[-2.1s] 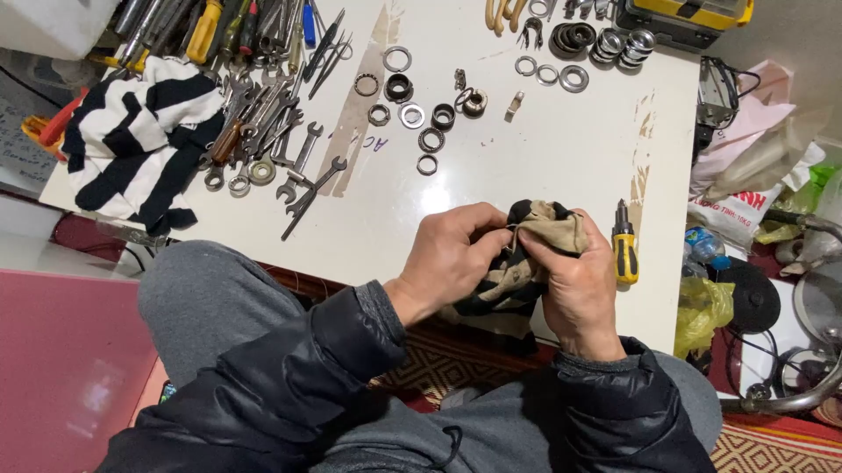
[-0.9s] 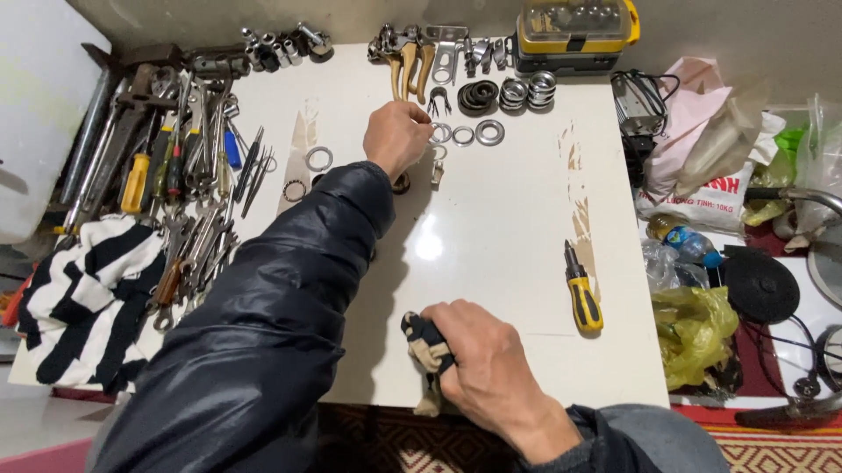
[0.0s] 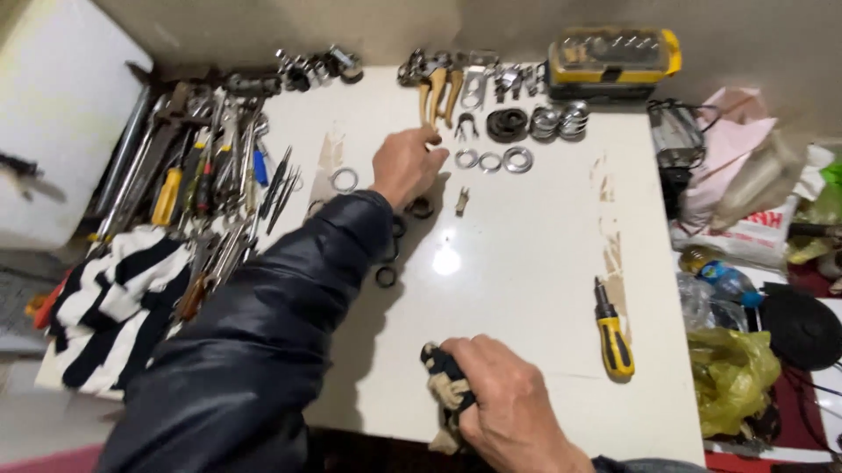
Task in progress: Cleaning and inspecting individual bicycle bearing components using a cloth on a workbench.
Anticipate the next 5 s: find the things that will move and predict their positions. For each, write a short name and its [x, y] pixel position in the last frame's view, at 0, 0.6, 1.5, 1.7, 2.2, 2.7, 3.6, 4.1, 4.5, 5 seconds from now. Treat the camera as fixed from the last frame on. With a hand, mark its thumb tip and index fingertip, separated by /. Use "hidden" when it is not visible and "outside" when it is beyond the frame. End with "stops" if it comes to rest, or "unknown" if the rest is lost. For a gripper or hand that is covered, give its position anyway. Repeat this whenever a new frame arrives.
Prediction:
beige and black striped cloth: [446, 392] [440, 403] [444, 415] [449, 416] [460, 418] [446, 408] [424, 401] [431, 404] [418, 412] [432, 402]
dark steel spacer ring: [385, 277] [385, 277] [369, 280] [356, 270] [395, 320] hidden hidden hidden hidden [438, 372]
left hand: [439, 154]/[435, 144] [316, 296]/[319, 282] [360, 299]/[350, 284] [341, 287]/[347, 285] [373, 348]/[384, 337] [421, 411]/[432, 401] [407, 392]/[416, 393] [405, 394]/[415, 390] [407, 394]/[417, 397] [406, 399]/[417, 389]
right hand: [460, 378]/[441, 354] [455, 387]/[433, 364] [466, 388]/[440, 363] [464, 382]/[447, 365] [457, 362]/[455, 340] [434, 371]/[437, 357] [405, 377]/[413, 356] [414, 370]/[418, 361] [400, 382]/[402, 375] [413, 376]/[420, 352]

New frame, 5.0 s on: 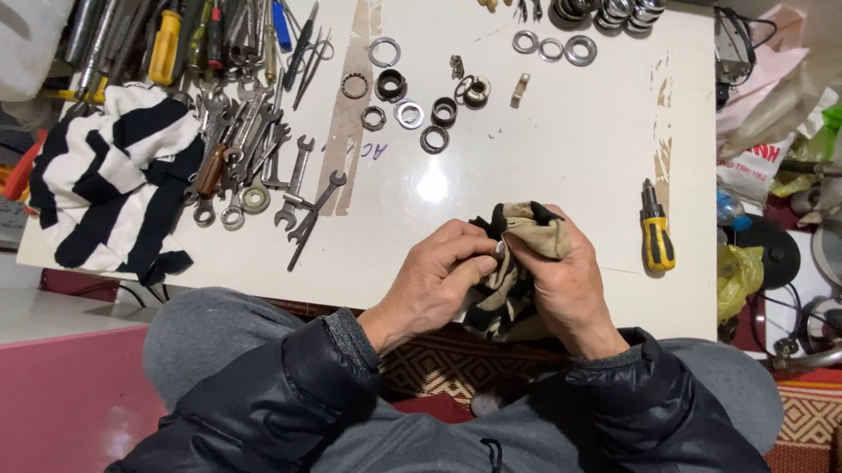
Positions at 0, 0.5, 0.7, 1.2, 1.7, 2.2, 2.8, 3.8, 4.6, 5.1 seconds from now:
beige and black striped cloth: [516, 263] [518, 260] [511, 268] [515, 273] [520, 265] [514, 265] [494, 277] stops
dark steel spacer ring: [500, 247] [509, 263] [508, 260] [504, 252] [500, 243] [490, 242] hidden hidden [491, 242] hidden
left hand: [491, 259]/[502, 250] [505, 273]/[509, 271] [496, 257]/[496, 259] [487, 253]/[495, 252] [493, 256]/[501, 255] [486, 254]/[492, 255] [483, 250]/[491, 258] [491, 259]/[499, 264] [489, 254]/[491, 260] [492, 257]/[497, 256]
right hand: [496, 239]/[507, 215] [498, 230]/[506, 221] [488, 249]/[488, 236] [504, 248]/[506, 246] [519, 222]/[515, 219] [507, 235]/[506, 220] [481, 270]/[483, 239] [503, 233]/[497, 242] [527, 217]/[506, 233] [515, 221]/[506, 241]

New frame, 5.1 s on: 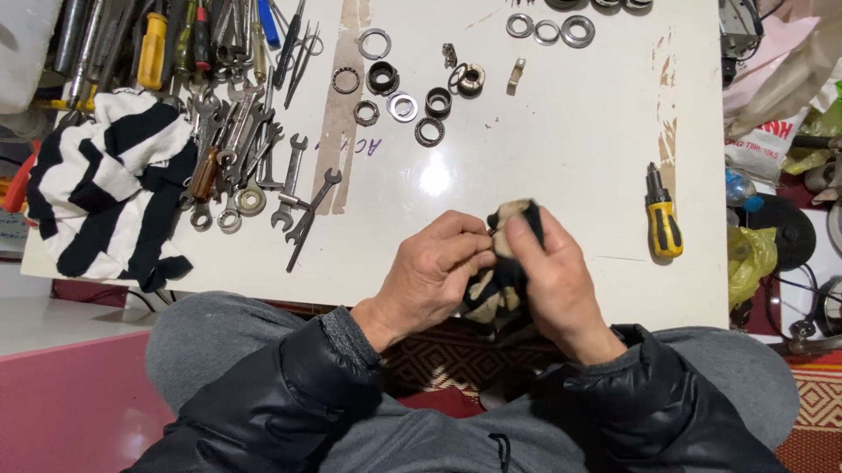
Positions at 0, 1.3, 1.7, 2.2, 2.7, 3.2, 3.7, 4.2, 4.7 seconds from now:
beige and black striped cloth: [503, 269] [585, 241] [699, 201] [564, 201] [515, 226] [527, 232] [539, 235] [513, 225] [524, 229]
dark steel spacer ring: hidden [491, 223] [488, 215] [488, 214] [494, 221] [509, 270] [474, 222] [441, 175] hidden
left hand: [493, 251]/[499, 249] [487, 249]/[494, 238] [486, 240]/[493, 228] [486, 239]/[491, 227] [490, 242]/[498, 230] [506, 284]/[502, 291] [502, 253]/[510, 248] [445, 184]/[448, 179] [483, 236]/[498, 224]
right hand: [516, 212]/[507, 234] [643, 208]/[653, 181] [801, 166]/[818, 73] [598, 185]/[569, 154] [537, 219]/[548, 154] [566, 194]/[572, 155] [565, 187]/[579, 150] [505, 269]/[508, 252] [494, 246]/[491, 239]

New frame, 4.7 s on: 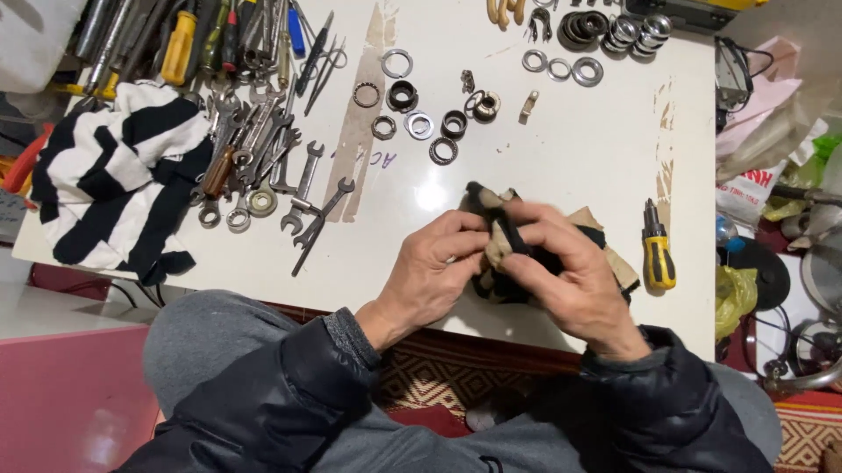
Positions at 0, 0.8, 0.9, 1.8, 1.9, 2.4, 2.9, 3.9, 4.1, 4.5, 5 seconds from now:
beige and black striped cloth: [533, 247] [553, 257] [552, 257] stops
left hand: [492, 251]/[507, 241] [491, 255]/[505, 261] [489, 253]/[504, 261] [490, 255]/[493, 254] [490, 256]/[492, 254] [479, 247]/[480, 256] [480, 250]/[483, 263] [491, 255]/[499, 252] [495, 260]/[503, 257] [488, 256]/[495, 256] [484, 254]/[496, 254]
right hand: [503, 261]/[501, 254] [502, 244]/[502, 243] [506, 235]/[507, 242] [498, 246]/[499, 237] [503, 241]/[502, 241] [486, 254]/[486, 252] [496, 251]/[492, 246] [500, 240]/[495, 234] [512, 222]/[507, 223] [494, 238]/[510, 220] [496, 249]/[494, 237]

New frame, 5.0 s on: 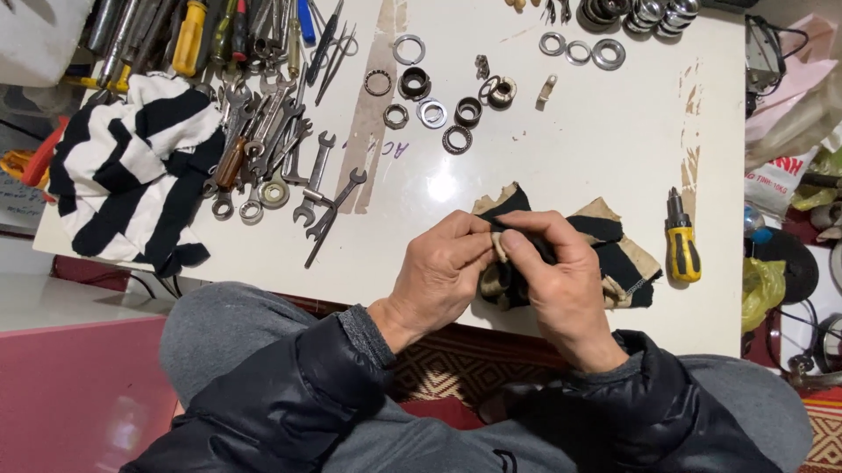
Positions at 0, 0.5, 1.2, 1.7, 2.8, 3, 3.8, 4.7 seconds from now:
left hand: [495, 245]/[507, 244] [512, 258]/[507, 243] [504, 251]/[509, 237] [507, 254]/[511, 240] [494, 245]/[505, 237] [500, 253]/[506, 244] [501, 252]/[513, 246] [493, 245]/[504, 240]
right hand: [508, 239]/[505, 227] [522, 218]/[520, 217] [535, 212]/[526, 213] [533, 210]/[526, 215] [500, 236]/[500, 223] [514, 222]/[510, 222] [510, 235]/[511, 234] [497, 239]/[500, 226]

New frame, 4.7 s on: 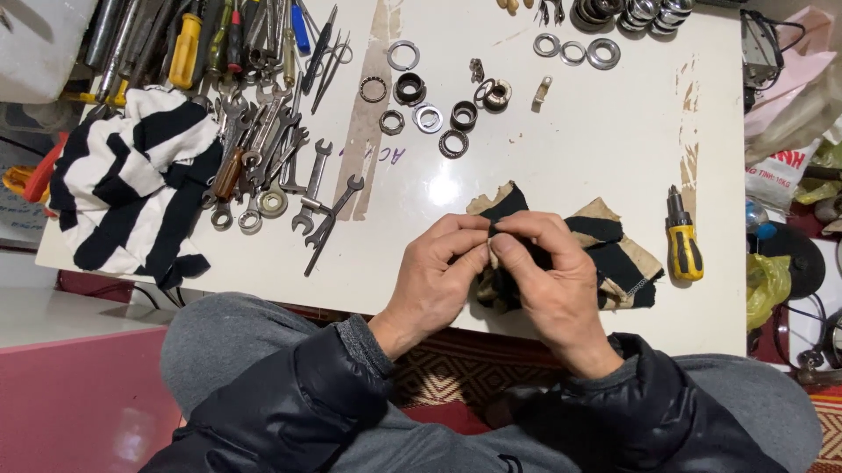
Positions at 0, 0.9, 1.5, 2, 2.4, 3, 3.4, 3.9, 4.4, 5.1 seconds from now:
left hand: [489, 246]/[500, 241] [500, 252]/[502, 253] [498, 249]/[504, 241] [498, 248]/[504, 239] [493, 256]/[506, 252] [497, 254]/[505, 248] [499, 258]/[504, 259] [500, 260]/[509, 258] [503, 257]/[505, 249] [505, 252]/[507, 247]
right hand: [492, 240]/[495, 227] [510, 233]/[510, 231] [541, 211]/[538, 208] [524, 226]/[518, 217] [508, 231]/[508, 228] [516, 219]/[513, 224] [513, 224]/[512, 228] [515, 225]/[516, 224] [525, 209]/[521, 207] [511, 231]/[511, 226]

